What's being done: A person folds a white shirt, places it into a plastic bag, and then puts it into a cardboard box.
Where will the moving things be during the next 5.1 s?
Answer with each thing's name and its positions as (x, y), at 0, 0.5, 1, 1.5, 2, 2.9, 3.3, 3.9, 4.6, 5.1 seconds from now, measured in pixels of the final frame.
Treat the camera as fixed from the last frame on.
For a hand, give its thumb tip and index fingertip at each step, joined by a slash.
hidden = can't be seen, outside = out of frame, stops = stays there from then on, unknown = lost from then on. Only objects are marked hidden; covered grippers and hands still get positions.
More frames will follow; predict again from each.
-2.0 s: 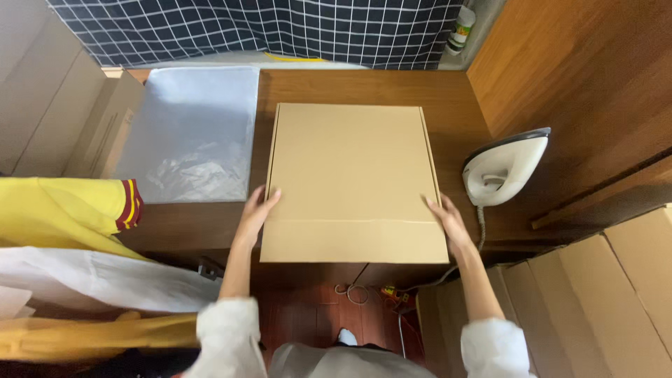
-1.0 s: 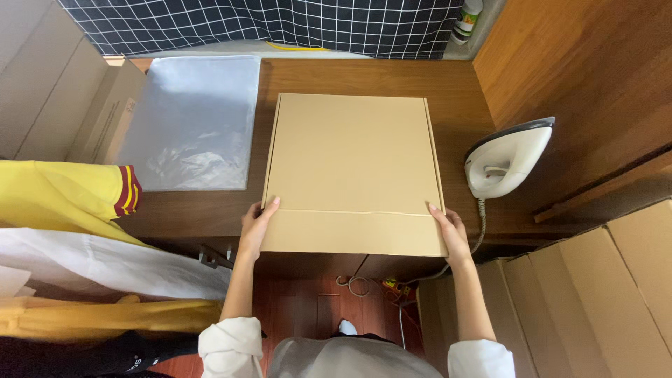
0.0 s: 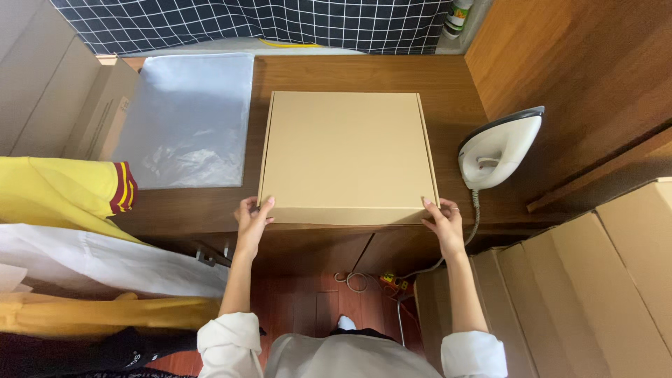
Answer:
brown cardboard box: (346, 153) (353, 176) (362, 289) outside outside outside outside outside outside outside
left hand: (274, 200)/(259, 201) (272, 203)/(268, 213) (249, 298)/(264, 286) outside/(362, 353) outside outside outside outside outside outside
right hand: (425, 201)/(436, 203) (435, 223)/(446, 231) outside outside outside outside outside outside outside outside

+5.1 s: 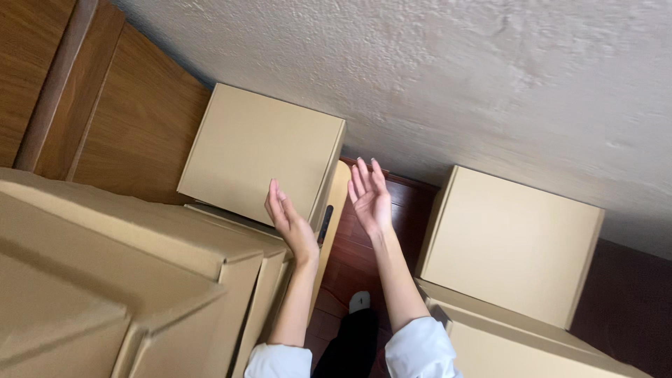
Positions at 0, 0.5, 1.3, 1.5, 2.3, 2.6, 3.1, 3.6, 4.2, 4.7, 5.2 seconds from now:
brown cardboard box: (52, 315) (52, 315) (52, 315) (52, 315) outside outside outside outside outside outside outside
left hand: (281, 197)/(273, 182) (312, 259)/(302, 231) unknown
right hand: (373, 175)/(373, 161) (436, 227)/(431, 204) outside unknown

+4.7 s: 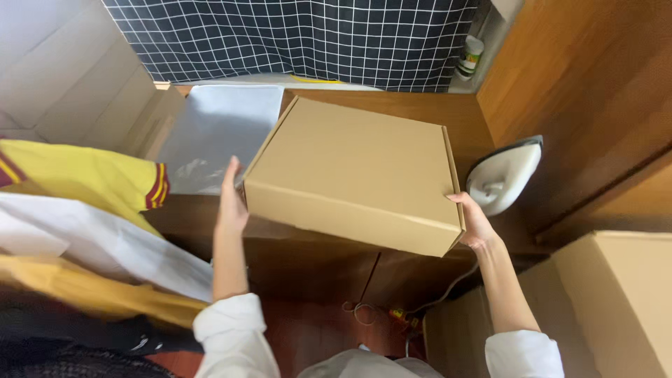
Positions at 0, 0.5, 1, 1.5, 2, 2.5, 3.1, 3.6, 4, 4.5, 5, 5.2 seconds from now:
brown cardboard box: (357, 170) (362, 163) (367, 161) (368, 166) (361, 169) (358, 155) (361, 117) (362, 124) stops
left hand: (239, 161)/(244, 168) (283, 155)/(285, 168) (285, 179)/(292, 177) (280, 186)/(282, 186) (271, 203)/(274, 205) (245, 136)/(257, 135) outside/(280, 1) (283, 73)/(294, 78) (321, 160)/(318, 162) (325, 196)/(306, 179) (323, 185)/(308, 180) (327, 151)/(317, 159)
right hand: (449, 189)/(435, 195) (444, 174)/(432, 182) (450, 197)/(439, 192) (448, 211)/(437, 212) (454, 229)/(442, 232) (499, 158)/(476, 153) (494, 19)/(479, 17) (449, 83)/(440, 83) (408, 166)/(400, 166) (387, 191)/(405, 187) (394, 193)/(405, 193) (399, 152)/(392, 166)

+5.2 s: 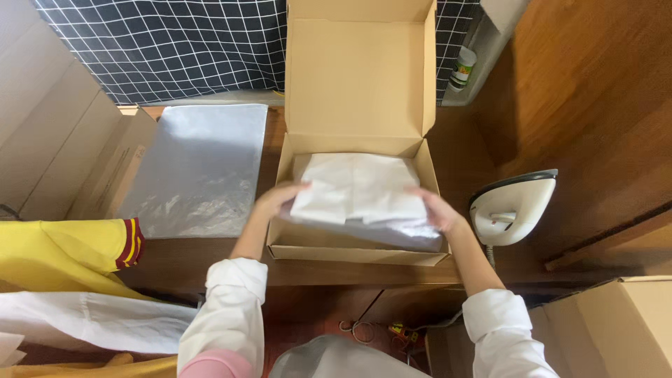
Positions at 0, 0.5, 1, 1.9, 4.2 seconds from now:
clear plastic bag: (357, 203) (370, 206) (355, 215) (351, 210) (365, 209)
white collared shirt: (357, 191) (365, 174) (354, 202) (348, 200) (358, 187)
left hand: (324, 189)/(311, 193) (258, 164)/(307, 186) (275, 250)/(277, 247) (281, 246)/(279, 253) (314, 216)/(315, 222)
right hand: (404, 187)/(396, 199) (484, 181)/(424, 183) (487, 262)/(418, 245) (356, 243)/(355, 248) (363, 212)/(370, 206)

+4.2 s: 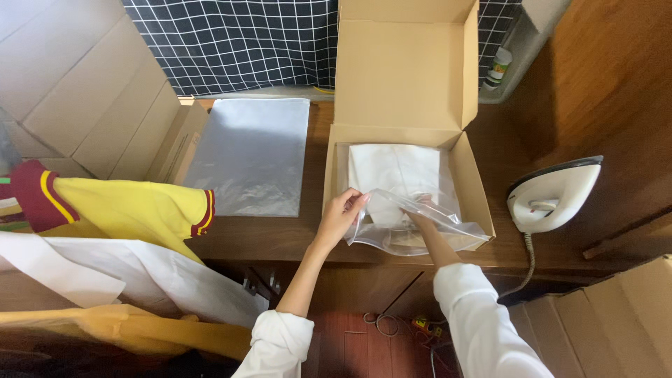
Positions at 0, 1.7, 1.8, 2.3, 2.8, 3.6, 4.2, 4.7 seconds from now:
clear plastic bag: (404, 200) (319, 186) (321, 185) (348, 213) (362, 216) (368, 242) stops
white collared shirt: (394, 181) (460, 255) (474, 249) (616, 274) (619, 277) (637, 333) outside outside
left hand: (368, 199)/(367, 205) (254, 165)/(269, 153) (251, 168)/(263, 160) (259, 163)/(266, 158) (332, 189)/(295, 190) (375, 226)/(354, 203) outside outside
right hand: (399, 204)/(404, 200) (554, 306)/(551, 258) (588, 302)/(586, 252) outside outside outside outside outside

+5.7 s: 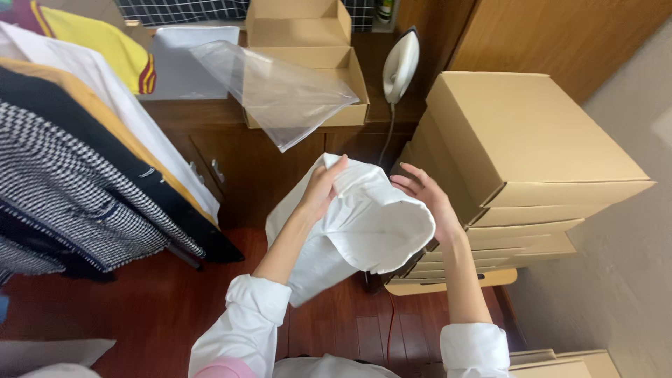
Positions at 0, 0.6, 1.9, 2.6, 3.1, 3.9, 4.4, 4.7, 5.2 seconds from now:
white collared shirt: (346, 226) (274, 227) (157, 355) (87, 311) outside outside outside outside (165, 272)
white wire hanger: hidden hidden hidden hidden outside outside outside outside (68, 154)
left hand: (352, 157)/(346, 171) (228, 189)/(234, 190) (66, 368)/(56, 372) outside outside outside outside outside (95, 183)/(116, 185)
right hand: (425, 174)/(406, 165) (312, 236)/(319, 215) (181, 258)/(208, 267) (49, 214)/(70, 220) outside outside outside outside (223, 172)/(230, 184)

